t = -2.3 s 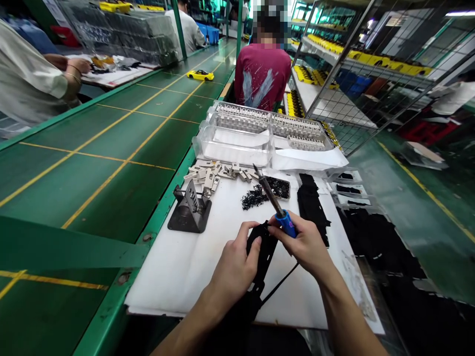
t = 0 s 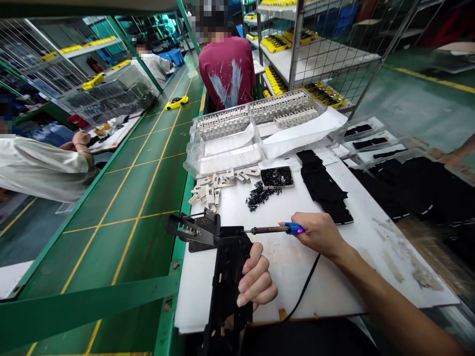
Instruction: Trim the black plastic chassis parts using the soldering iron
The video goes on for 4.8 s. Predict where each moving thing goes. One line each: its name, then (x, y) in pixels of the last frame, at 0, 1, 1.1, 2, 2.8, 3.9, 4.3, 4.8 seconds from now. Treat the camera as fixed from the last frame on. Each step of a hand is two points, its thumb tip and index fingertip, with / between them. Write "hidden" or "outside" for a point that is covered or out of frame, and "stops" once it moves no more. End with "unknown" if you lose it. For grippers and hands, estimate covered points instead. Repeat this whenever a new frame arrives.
blue-handled soldering iron: (288, 228) (258, 195) (231, 187) (289, 202) (301, 210) (334, 221) (315, 235) (294, 224)
black plastic chassis plate: hidden (241, 288) (244, 284) (263, 254) (286, 262) (292, 263) (279, 264) (267, 257)
right hand: (285, 224)/(301, 233) (251, 200)/(258, 206) (227, 195)/(232, 197) (265, 211)/(273, 206) (281, 213)/(291, 213) (297, 234)/(296, 222) (286, 239)/(293, 233) (285, 234)/(289, 231)

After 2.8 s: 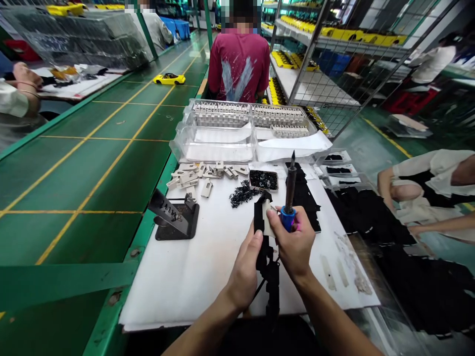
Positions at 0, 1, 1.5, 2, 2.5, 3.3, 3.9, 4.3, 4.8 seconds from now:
blue-handled soldering iron: (288, 213) (318, 226) (297, 237) (277, 225) (293, 230) (320, 240) (318, 240) (321, 242) (323, 241)
black plastic chassis plate: (267, 259) (267, 271) (249, 267) (238, 261) (221, 280) (245, 271) (232, 271) (233, 273) (238, 275)
left hand: (259, 232)/(268, 224) (262, 228)/(267, 224) (254, 226)/(260, 223) (249, 227)/(248, 230) (242, 242)/(238, 253) (252, 253)/(244, 262) (248, 248)/(232, 257) (249, 251)/(237, 262) (253, 251)/(239, 264)
right hand: (270, 212)/(278, 214) (284, 233)/(282, 222) (270, 237)/(276, 233) (269, 233)/(270, 232) unknown

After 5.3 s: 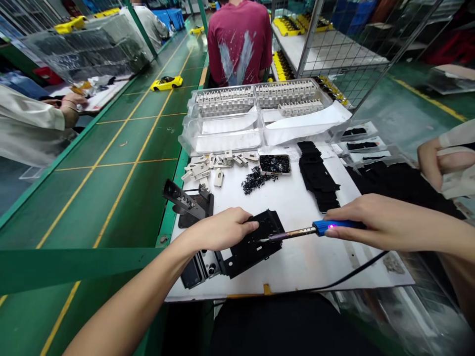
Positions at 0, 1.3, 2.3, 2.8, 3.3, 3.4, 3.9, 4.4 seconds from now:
blue-handled soldering iron: (316, 228) (317, 226) (318, 226) (327, 170) (378, 185) (359, 203) (278, 175) (274, 176)
black plastic chassis plate: (234, 251) (232, 255) (233, 260) (153, 295) (50, 340) stops
black plastic chassis plate: (318, 176) (318, 176) (318, 176) (314, 174) (321, 176) (297, 190) (251, 256) (248, 254)
left hand: (262, 223)/(242, 233) (262, 228)/(243, 239) (259, 232)/(244, 248) unknown
right hand: (332, 235)/(345, 237) (328, 233)/(343, 235) (336, 230)/(360, 235) (314, 181)/(329, 184) (334, 195)/(346, 199) (325, 219)/(331, 216) (276, 182)/(277, 184) (275, 181)/(274, 181)

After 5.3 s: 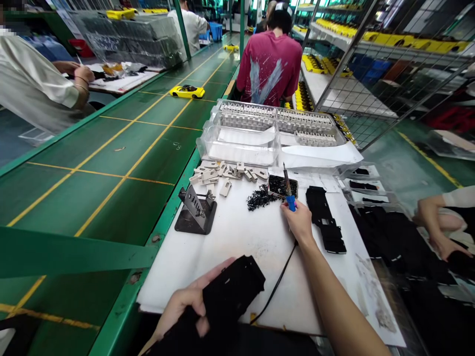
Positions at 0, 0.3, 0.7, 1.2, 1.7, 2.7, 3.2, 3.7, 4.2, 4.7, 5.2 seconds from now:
blue-handled soldering iron: (290, 199) (296, 196) (300, 197) (295, 218) (299, 224) (302, 231) (298, 230) (293, 224) (297, 224) (310, 223) (278, 237)
black plastic chassis plate: (215, 309) (224, 291) (236, 273) (257, 269) (265, 276) (267, 275) (268, 276) (256, 282) (255, 284) (249, 274) (207, 275)
left hand: (207, 309)/(232, 259) (224, 273)/(247, 234) (235, 258)/(250, 226) (257, 271)/(265, 222) (264, 284)/(267, 228) (269, 287)/(271, 229) (271, 285)/(271, 231) (269, 249)/(266, 233) (277, 243)/(271, 249) (256, 233)/(251, 248) (222, 247)/(232, 264)
right hand: (285, 205)/(284, 207) (290, 203)/(289, 204) (290, 203)/(291, 204) (281, 225)/(281, 226) (282, 227)/(285, 232) (285, 228)/(284, 232) (284, 229)/(283, 231) (272, 234)/(283, 233) (280, 243)/(285, 239) (295, 230)/(300, 242) (276, 232)/(287, 248)

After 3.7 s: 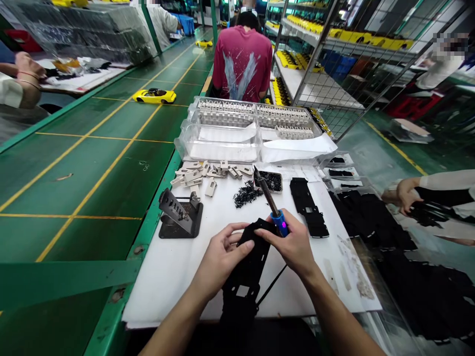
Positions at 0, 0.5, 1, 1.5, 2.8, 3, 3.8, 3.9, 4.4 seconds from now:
blue-handled soldering iron: (278, 217) (282, 216) (293, 214) (266, 231) (272, 236) (287, 202) (267, 179) (270, 178) (276, 198)
black plastic chassis plate: (246, 279) (245, 281) (239, 272) (196, 281) (206, 287) (230, 279) (232, 274) (232, 273) (247, 263)
left hand: (256, 244)/(253, 229) (263, 238)/(260, 244) (242, 230)/(239, 246) (209, 250)/(222, 265) (218, 269)/(225, 286) (231, 232)/(233, 250) (231, 237)/(228, 246) (231, 235)/(225, 245) (249, 224)/(243, 206)
right hand: (259, 229)/(270, 227) (266, 237)/(271, 232) (279, 223)/(285, 233) (263, 227)/(275, 241) (265, 231)/(280, 245) (276, 201)/(278, 212) (265, 186)/(265, 186) (266, 184)/(266, 185) (255, 207)/(256, 210)

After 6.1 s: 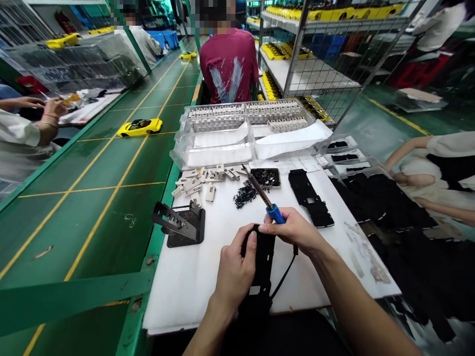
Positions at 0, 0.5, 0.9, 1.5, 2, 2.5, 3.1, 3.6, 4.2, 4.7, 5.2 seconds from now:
blue-handled soldering iron: (272, 211) (268, 213) (268, 211) (263, 218) (262, 223) (261, 222) (276, 214) (265, 221) (265, 224) (250, 195) (214, 186)
black plastic chassis plate: (258, 279) (258, 281) (259, 282) (257, 282) (257, 285) (256, 285) (216, 284) (203, 287) (203, 288) (226, 281) (218, 295)
left hand: (256, 237)/(258, 228) (256, 237)/(258, 229) (254, 236)/(256, 229) (251, 235)/(254, 233) (252, 237)/(255, 237) (252, 237)/(251, 240) (219, 224)/(222, 253) (212, 248)/(221, 272) (214, 251)/(225, 274) (206, 233)/(219, 248) (215, 281)/(217, 261)
right hand: (260, 229)/(269, 229) (258, 231)/(269, 231) (258, 228)/(270, 231) (254, 226)/(271, 232) (256, 229)/(267, 234) (256, 229)/(266, 235) (269, 212)/(284, 224) (261, 216)/(274, 226) (261, 219)/(275, 229) (245, 197)/(250, 205) (206, 197)/(214, 191)

